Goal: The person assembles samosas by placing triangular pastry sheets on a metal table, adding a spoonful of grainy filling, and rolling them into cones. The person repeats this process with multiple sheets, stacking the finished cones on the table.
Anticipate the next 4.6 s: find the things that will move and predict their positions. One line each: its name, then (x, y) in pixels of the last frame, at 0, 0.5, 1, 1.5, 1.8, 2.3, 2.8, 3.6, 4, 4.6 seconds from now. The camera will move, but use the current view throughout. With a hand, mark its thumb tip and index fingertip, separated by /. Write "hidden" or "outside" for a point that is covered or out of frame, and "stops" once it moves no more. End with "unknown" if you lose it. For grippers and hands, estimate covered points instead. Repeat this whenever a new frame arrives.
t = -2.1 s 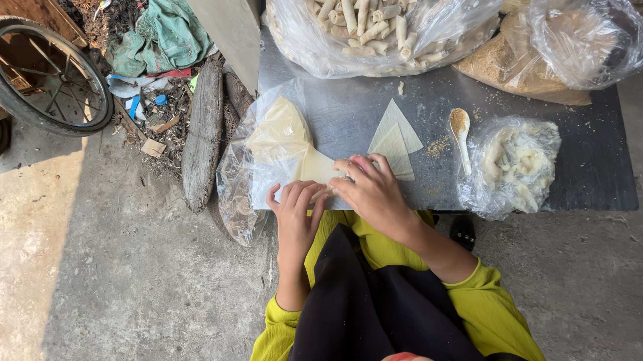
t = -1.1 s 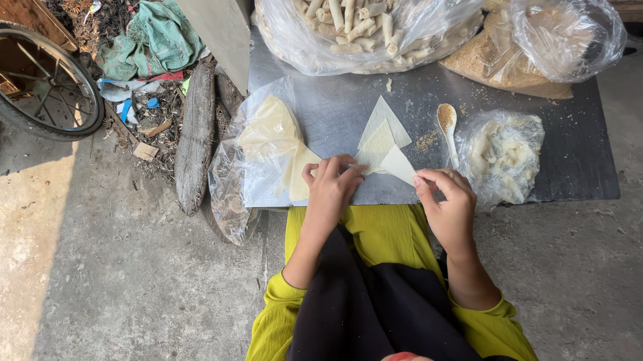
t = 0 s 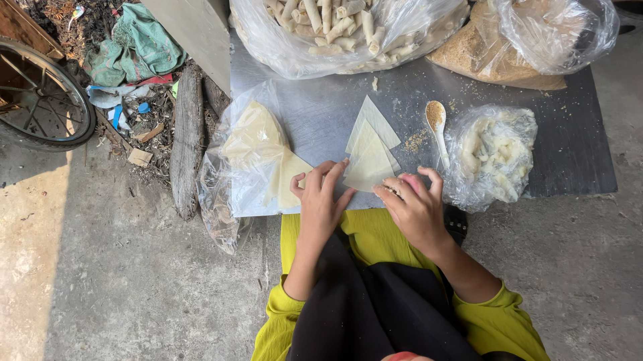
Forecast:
triangular pastry sheet: (292, 174) (292, 174) (296, 178) (292, 174) (286, 172) (242, 166) (340, 200) (377, 191) (376, 188) (376, 193)
left hand: (352, 190)/(344, 166) (357, 201)/(355, 186) (304, 200)/(299, 190) (281, 182)/(277, 180) (277, 180)/(271, 175) (225, 180)/(223, 176) (337, 204)/(333, 197) (308, 191)/(296, 173) (354, 215)/(357, 203) (360, 218)/(362, 200)
right hand: (382, 195)/(378, 187) (390, 195)/(387, 182) (390, 199)/(386, 191) (373, 204)/(368, 196) (344, 215)/(338, 196) (320, 225)/(308, 200) (346, 212)/(347, 183) (390, 213)/(388, 207) (383, 215)/(378, 206) (501, 174)/(509, 160)

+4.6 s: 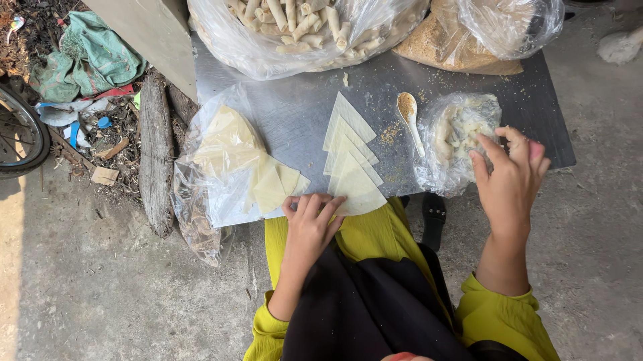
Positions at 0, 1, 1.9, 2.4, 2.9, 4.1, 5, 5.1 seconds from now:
left hand: (342, 215)/(342, 197) (354, 209)/(351, 178) (349, 199)/(329, 169) (350, 198)/(329, 168) (350, 196)/(328, 166) (342, 180)/(332, 152) (341, 184)/(337, 162) (341, 184)/(337, 161)
right hand: (473, 157)/(479, 143) (482, 159)/(462, 150) (381, 161)/(351, 142) (378, 158)/(340, 136) (385, 142)/(357, 121) (511, 125)/(486, 118) (383, 158)/(345, 140) (379, 162)/(343, 141)

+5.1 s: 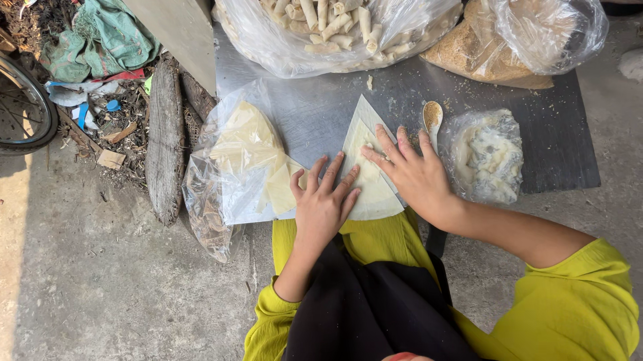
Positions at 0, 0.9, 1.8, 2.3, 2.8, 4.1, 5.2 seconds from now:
white plastic spoon: (433, 125) (433, 125) (433, 125) (433, 125) (433, 125) (433, 125) (425, 107)
left hand: (358, 188)/(356, 165) (358, 189)/(356, 167) (357, 189)/(342, 182) (358, 189)/(342, 183) (353, 186)/(339, 183) (359, 223)/(356, 210) (357, 220)/(355, 214)
right hand: (397, 168)/(363, 144) (395, 133)/(365, 107) (387, 122)/(361, 93) (448, 152)/(430, 120) (471, 222)/(495, 178) (563, 206)/(556, 193) (455, 107)/(445, 99)

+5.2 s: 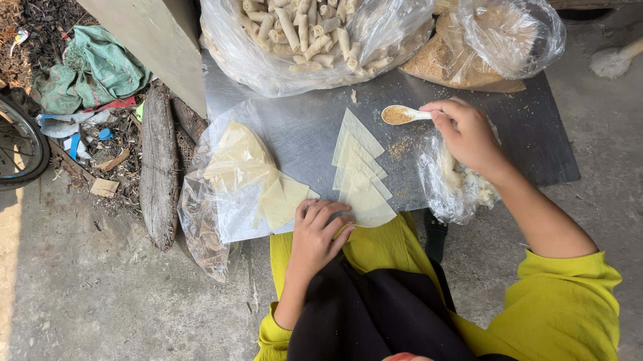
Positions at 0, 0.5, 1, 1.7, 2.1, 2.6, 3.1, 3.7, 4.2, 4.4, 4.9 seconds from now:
white plastic spoon: (407, 115) (507, 27) (478, 42) (499, 51) (488, 67) (387, 201) (381, 207) (407, 184) (407, 168) stops
right hand: (436, 114)/(426, 108) (542, 33)/(532, 32) (482, 53)/(471, 53) (516, 46)/(504, 44) (526, 78)/(512, 73) (412, 208)/(402, 201) (409, 216)/(401, 206) (429, 199)/(422, 191) (415, 208)/(427, 197) (390, 231)/(393, 216) (368, 231)/(370, 209)

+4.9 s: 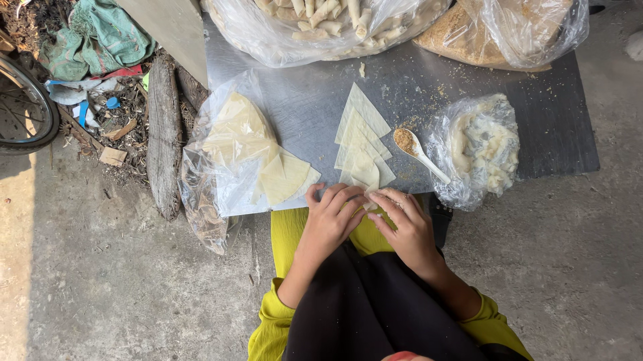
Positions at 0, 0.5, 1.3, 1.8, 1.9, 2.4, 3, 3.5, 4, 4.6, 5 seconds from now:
triangular pastry sheet: (366, 187) (364, 186) (362, 183) (362, 179) (365, 177) (363, 175) (365, 169) (364, 165) (370, 150) (372, 167) (370, 176)
left hand: (363, 212)/(363, 198) (362, 194)/(359, 186) (363, 195)/(358, 189) (357, 193)/(361, 182) (356, 191)/(360, 178) (358, 187)/(360, 172) (361, 181)/(360, 163) (361, 179)/(359, 162) (383, 172)/(359, 129) (356, 202)/(352, 180) (359, 198)/(353, 188)
right hand: (371, 214)/(375, 192) (372, 192)/(373, 184) (370, 188)/(368, 176) (369, 187)/(368, 170) (367, 188)/(369, 171) (368, 182)/(369, 171) (371, 176)/(368, 167) (367, 168)/(366, 153) (380, 162)/(379, 143) (401, 146)/(403, 131) (380, 183)/(385, 165)

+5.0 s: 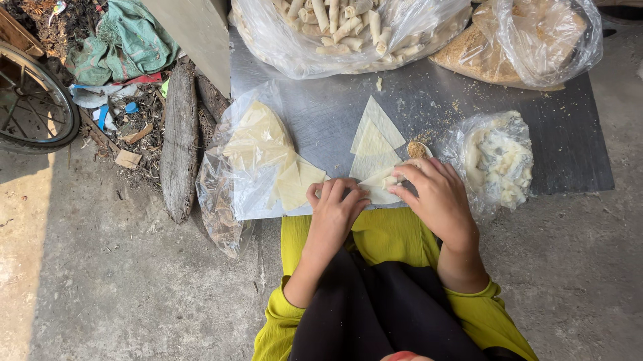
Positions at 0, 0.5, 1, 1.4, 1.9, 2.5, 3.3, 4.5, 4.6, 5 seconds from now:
white plastic spoon: (421, 152) (421, 152) (421, 152) (421, 152) (422, 162) (403, 173) (417, 155) stops
triangular pastry sheet: (379, 191) (383, 193) (384, 193) (383, 189) (388, 194) (371, 178) (370, 176) (365, 184) stops
triangular pastry sheet: (381, 182) (388, 173) (432, 167) hidden hidden hidden hidden hidden hidden hidden
left hand: (369, 203)/(363, 193) (365, 200)/(362, 194) (367, 208)/(363, 198) (370, 201)/(362, 197) (373, 189)/(369, 186) (357, 207)/(370, 195) (360, 200)/(363, 190) (360, 194)/(358, 184) stops
right hand: (390, 189)/(396, 172) (403, 174)/(405, 162) (430, 158)/(429, 145) (419, 162)/(431, 137) (431, 175)/(442, 168) (419, 186)/(425, 174) (429, 167)/(437, 157) (370, 190)/(372, 183) (369, 189)/(370, 182) (370, 191)/(366, 183)

